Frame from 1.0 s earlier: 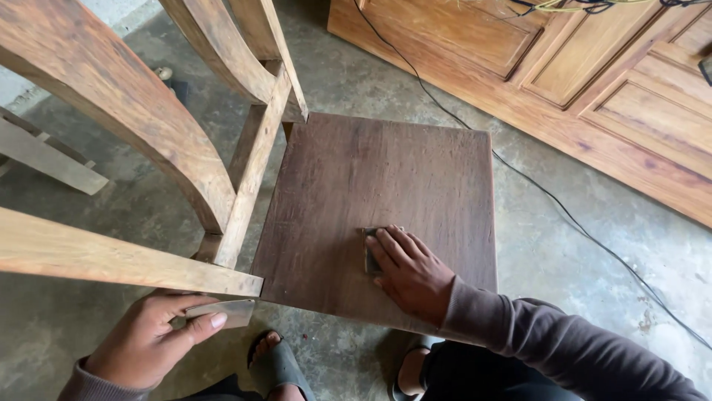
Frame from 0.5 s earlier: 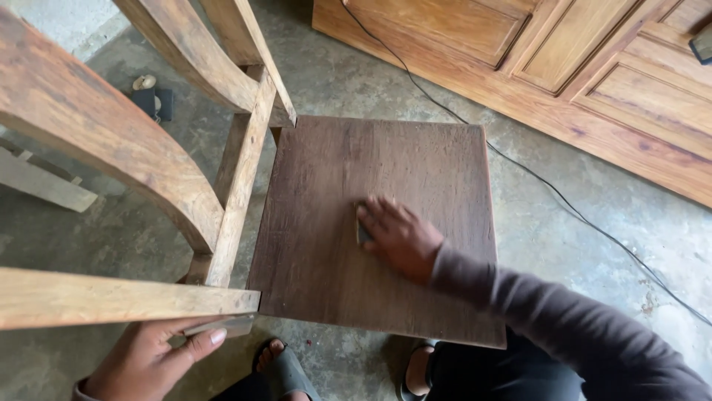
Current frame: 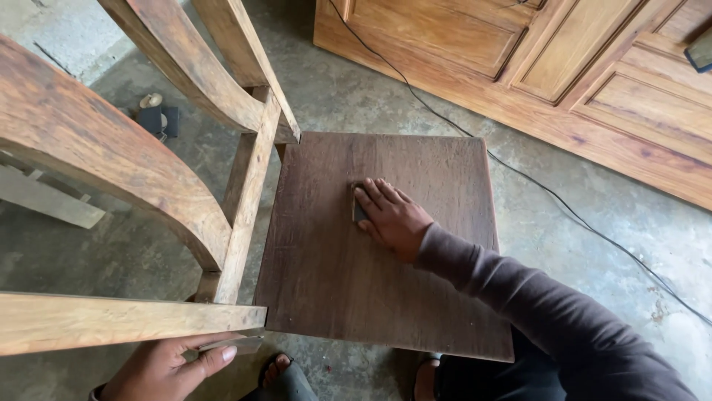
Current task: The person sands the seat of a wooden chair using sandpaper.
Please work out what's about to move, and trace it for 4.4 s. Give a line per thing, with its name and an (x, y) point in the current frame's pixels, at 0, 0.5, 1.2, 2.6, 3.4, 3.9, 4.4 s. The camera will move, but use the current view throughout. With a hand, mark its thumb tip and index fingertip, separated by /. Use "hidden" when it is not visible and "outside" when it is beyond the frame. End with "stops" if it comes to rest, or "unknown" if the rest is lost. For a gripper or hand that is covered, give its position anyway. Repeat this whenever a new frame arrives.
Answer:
folded dark sandpaper: (363, 205) (365, 215) (368, 197) (370, 202) (373, 235) (372, 187) (387, 209)
right hand: (361, 226)/(361, 191) (360, 252)/(365, 202) (359, 236)/(366, 182) (355, 256)/(369, 193) (363, 286)/(374, 219) (360, 238)/(371, 177) (372, 264)/(387, 196)

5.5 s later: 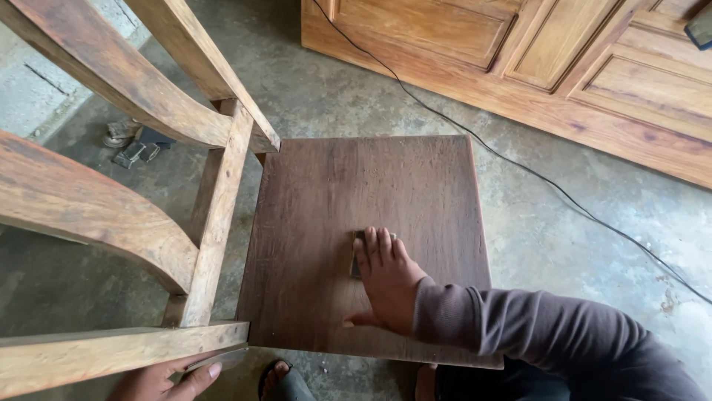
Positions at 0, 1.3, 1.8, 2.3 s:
folded dark sandpaper: (359, 255) (365, 204) (375, 218) (366, 174)
right hand: (346, 316)/(363, 236) (378, 212)/(385, 199) (382, 248)/(368, 221) (358, 212)/(361, 178)

